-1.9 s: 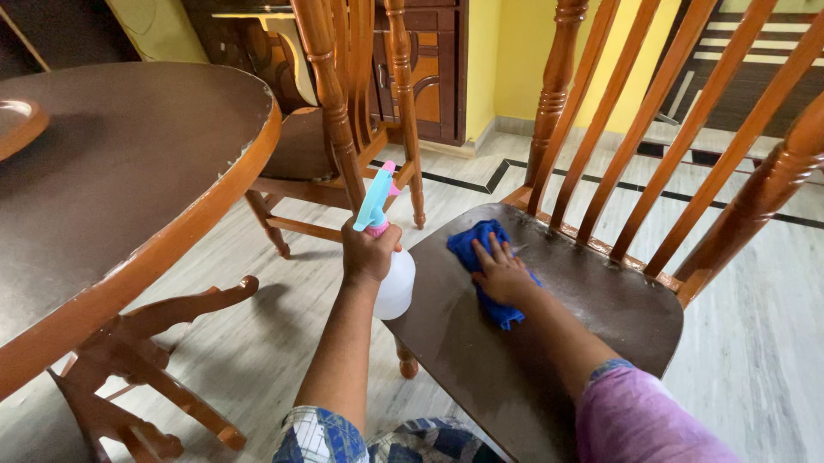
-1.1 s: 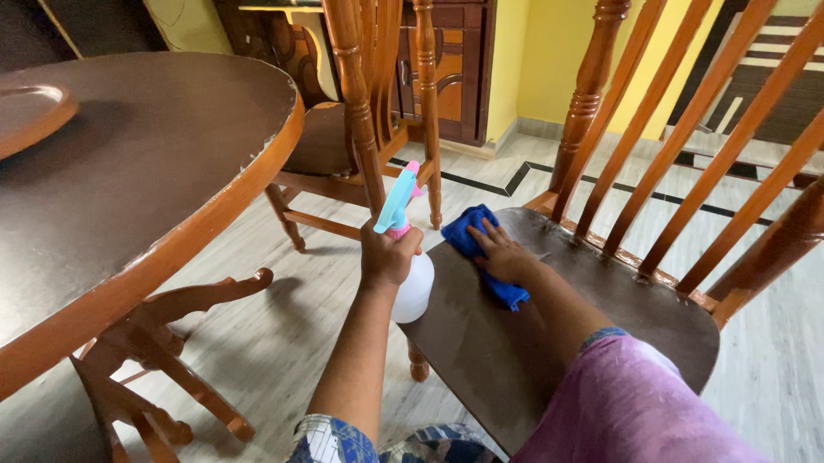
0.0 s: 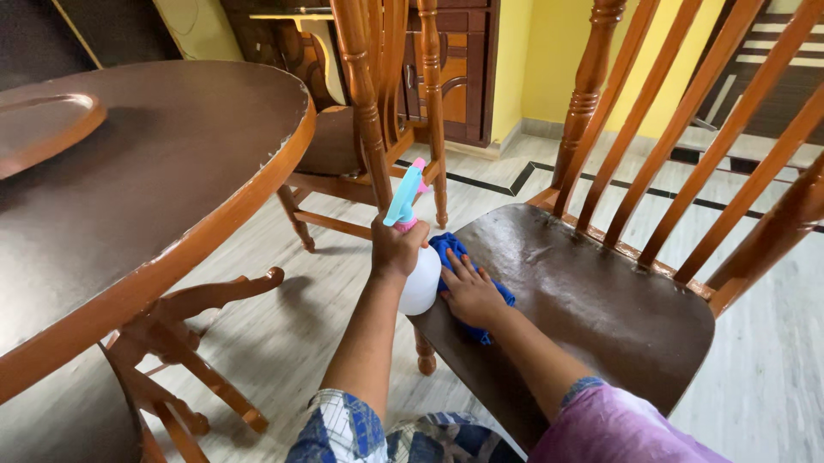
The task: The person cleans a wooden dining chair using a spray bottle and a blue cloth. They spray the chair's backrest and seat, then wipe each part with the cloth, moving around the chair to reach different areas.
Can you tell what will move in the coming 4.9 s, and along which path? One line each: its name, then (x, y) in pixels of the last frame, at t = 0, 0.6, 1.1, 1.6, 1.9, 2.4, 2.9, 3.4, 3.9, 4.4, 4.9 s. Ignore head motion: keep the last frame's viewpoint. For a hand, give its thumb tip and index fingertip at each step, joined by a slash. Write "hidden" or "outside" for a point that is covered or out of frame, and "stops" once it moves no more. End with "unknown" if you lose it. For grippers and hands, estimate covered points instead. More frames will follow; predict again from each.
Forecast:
white spray bottle with blue and pink trigger: (415, 262) (402, 288) (411, 286) (428, 290) (483, 298) (586, 311) (648, 320) (621, 318) (605, 317) (590, 315) (594, 318)
blue cloth: (456, 266) (440, 266) (470, 312) (450, 347) (536, 360) (676, 315) (692, 302) (681, 301) (686, 307) (678, 351) (680, 383)
wooden dining chair with slatted back: (603, 273) (603, 273) (603, 273) (603, 273) (603, 273) (603, 273) (603, 273) (603, 273) (627, 284) (622, 302) (626, 319)
left hand: (422, 222)/(425, 217) (418, 244)/(433, 209) (440, 246)/(448, 231) (458, 249)/(467, 235) (512, 258)/(511, 255) (620, 272)/(620, 267) (686, 276)/(681, 275) (644, 273)/(642, 274) (628, 273)/(628, 274) (614, 276)/(616, 267) (615, 274)/(628, 231)
right hand: (443, 295)/(437, 263) (431, 292)/(422, 263) (419, 322)/(410, 304) (463, 377)/(438, 340) (559, 406)/(536, 358) (676, 343)/(672, 304) (683, 322)/(698, 289) (661, 298)/(701, 264) (665, 305)/(696, 285) (642, 343)/(706, 336) (689, 359)/(702, 351)

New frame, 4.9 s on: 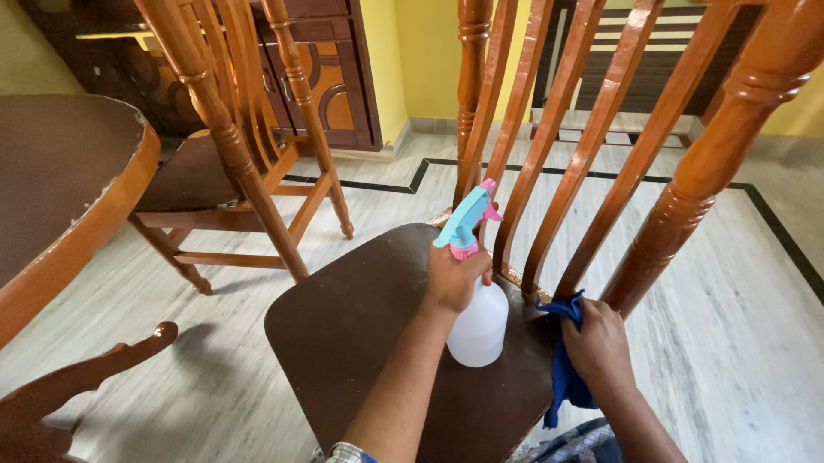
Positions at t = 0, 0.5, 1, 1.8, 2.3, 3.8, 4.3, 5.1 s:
white spray bottle with blue and pink trigger: (476, 302) (472, 307) (468, 301) (472, 304) (468, 304) (482, 287) stops
blue cloth: (564, 337) (638, 176) (583, 166) (559, 278) (566, 219) (584, 205) (573, 281) (628, 89)
left hand: (486, 257)/(491, 214) (475, 263)/(482, 198) (472, 257)/(477, 202) (475, 260)/(478, 205) (476, 260)/(483, 212) (493, 238)/(498, 191) (490, 239)/(497, 177) (489, 237)/(498, 177)
right hand: (567, 315)/(576, 305) (643, 188)/(670, 148) (564, 195)/(580, 149) (551, 302)/(535, 273) (557, 258)/(548, 214) (554, 229)/(543, 205) (534, 305)/(521, 288) (610, 83)/(592, 58)

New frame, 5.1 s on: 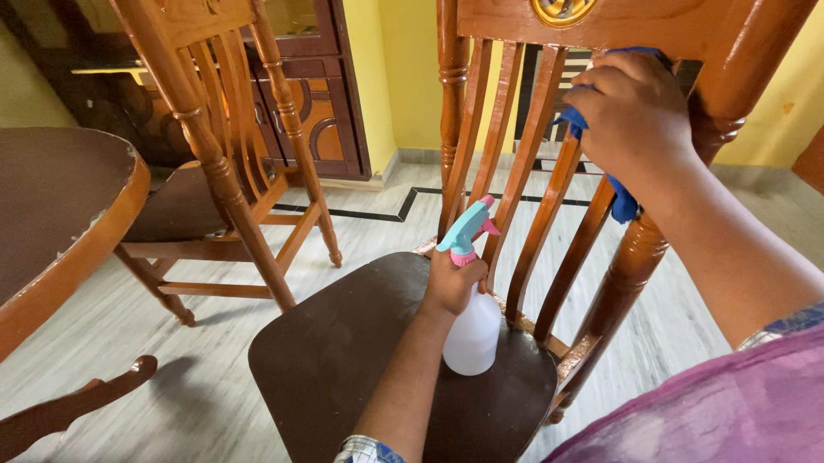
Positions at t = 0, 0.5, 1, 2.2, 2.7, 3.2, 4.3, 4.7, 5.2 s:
white spray bottle with blue and pink trigger: (472, 315) (472, 314) (470, 310) (470, 312) (473, 313) (471, 314) (444, 320) (450, 318) (452, 321)
blue cloth: (605, 129) (590, 143) (548, 215) (556, 267) (588, 140) (543, 112) (517, 295) (510, 240) (548, 107)
left hand: (478, 269)/(486, 210) (477, 269)/(485, 203) (476, 265)/(481, 205) (477, 267)/(479, 200) (479, 267)/(483, 201) (476, 268)/(484, 203) (449, 273)/(455, 207) (455, 272)/(455, 217) (458, 271)/(465, 243)
right hand: (588, 123)/(571, 100) (570, 110)/(566, 86) (534, 224)/(534, 196) (537, 257)/(524, 253) (562, 106)/(538, 89) (522, 128)/(518, 88) (465, 309)/(455, 274) (492, 248)/(482, 223) (528, 65)/(520, 37)

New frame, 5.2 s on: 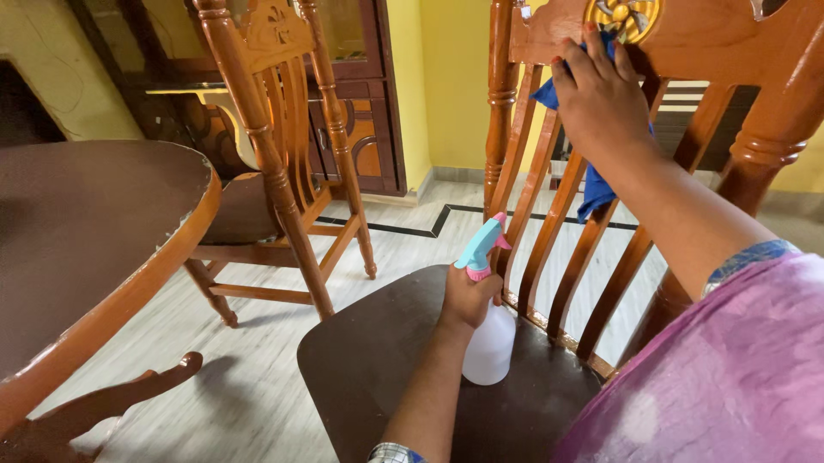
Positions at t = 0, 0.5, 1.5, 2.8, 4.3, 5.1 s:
white spray bottle with blue and pink trigger: (488, 328) (483, 329) (481, 324) (476, 332) (475, 324) (472, 322)
blue cloth: (586, 129) (565, 164) (530, 278) (513, 124) (513, 283) (576, 335)
left hand: (496, 280)/(503, 254) (493, 281)/(500, 251) (487, 278)/(496, 246) (482, 288)/(486, 230) (482, 278)/(484, 228) (479, 280)/(483, 239)
right hand: (568, 90)/(560, 65) (524, 177)/(518, 150) (491, 304)/(476, 285) (511, 110)/(503, 97) (475, 282)/(472, 289) (546, 372)/(546, 362)

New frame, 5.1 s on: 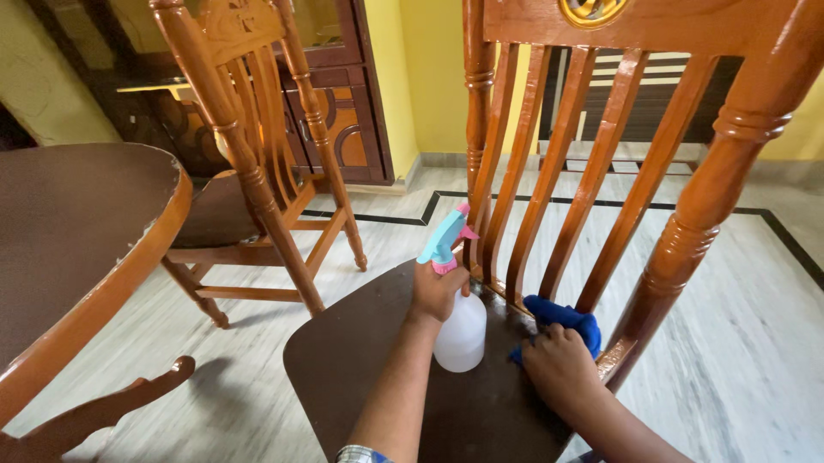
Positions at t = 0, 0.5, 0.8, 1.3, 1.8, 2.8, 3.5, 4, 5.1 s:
white spray bottle with blue and pink trigger: (458, 315) (468, 321) (512, 343) (558, 328) (558, 312) (559, 312) (560, 314) (563, 313) (556, 312)
blue cloth: (566, 322) (619, 349) (665, 359) (609, 377) (678, 323) (779, 118) (718, 221) (698, 263) (789, 114)
left hand: (464, 271)/(467, 229) (473, 279)/(476, 240) (519, 297)/(526, 255) (566, 276)/(566, 222) (560, 264)/(563, 205) (559, 267)/(565, 199) stops
right hand: (537, 360)/(537, 350) (606, 371)/(604, 338) (605, 356)/(601, 335) (608, 388)/(609, 356) (695, 311)/(705, 284) (709, 120)/outside (671, 215)/(780, 168) (646, 254)/(745, 229) (759, 141)/(763, 94)

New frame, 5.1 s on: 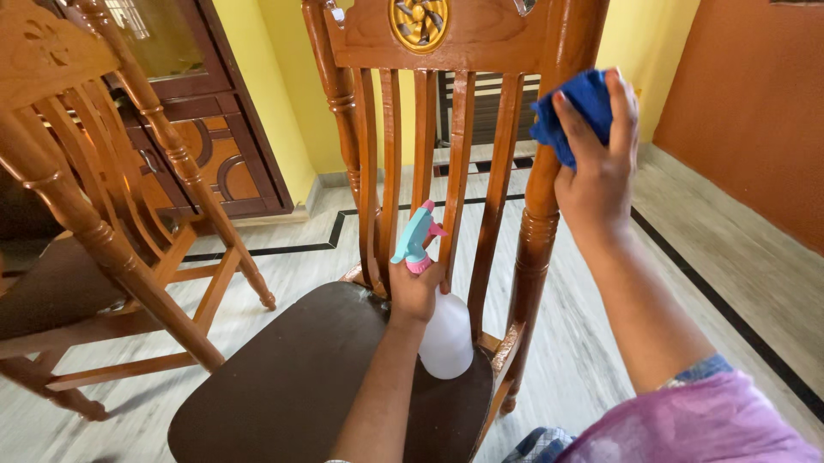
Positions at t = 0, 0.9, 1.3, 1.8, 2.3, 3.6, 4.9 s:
blue cloth: (575, 116) (537, 236) (529, 293) (526, 308) (558, 199) (540, 329) (560, 160)
right hand: (563, 139)/(553, 102) (541, 262)/(512, 237) (523, 316)/(507, 295) (529, 333)/(506, 305) (564, 220)/(562, 164) (542, 280)/(544, 269) (502, 150)/(564, 103)

